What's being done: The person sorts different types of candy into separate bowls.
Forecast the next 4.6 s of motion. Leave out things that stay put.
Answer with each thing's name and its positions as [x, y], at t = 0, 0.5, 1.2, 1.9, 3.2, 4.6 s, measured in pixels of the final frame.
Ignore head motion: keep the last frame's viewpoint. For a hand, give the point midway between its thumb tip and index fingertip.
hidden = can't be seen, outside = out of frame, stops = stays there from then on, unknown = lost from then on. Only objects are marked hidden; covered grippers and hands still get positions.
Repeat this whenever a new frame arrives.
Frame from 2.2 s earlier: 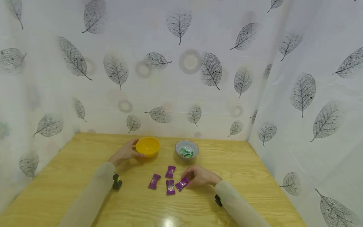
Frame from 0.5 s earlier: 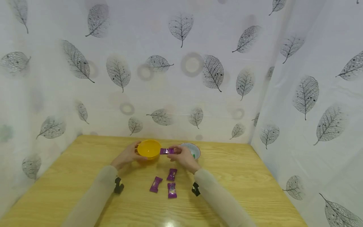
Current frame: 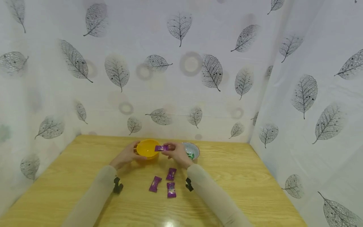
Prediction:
purple wrapped candy: [162, 148] [156, 148] [147, 151] stops
purple wrapped candy: [171, 174] [171, 174] [171, 174] [170, 174] [161, 155] [154, 153]
right hand: [162, 149] [156, 149] [160, 160] [170, 175] [163, 154] [160, 150]

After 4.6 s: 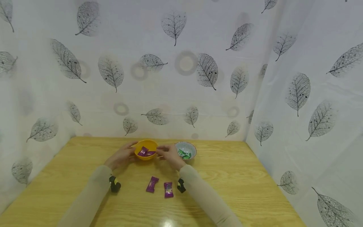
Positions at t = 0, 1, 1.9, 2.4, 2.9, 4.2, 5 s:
purple wrapped candy: [168, 190] [169, 189] [165, 182] [162, 168] [161, 153] [151, 153] [152, 152]
right hand: [156, 150] [166, 188] [166, 183] [162, 169] [160, 155] [153, 148] [155, 165]

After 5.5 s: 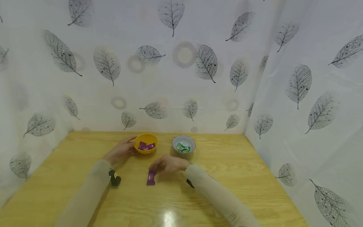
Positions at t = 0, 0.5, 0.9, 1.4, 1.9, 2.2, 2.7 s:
purple wrapped candy: [151, 178] [152, 179] [151, 178] [149, 174] [150, 164] [150, 162] [152, 148]
right hand: [153, 175] [150, 179] [152, 179] [150, 175] [149, 167] [150, 163] [150, 150]

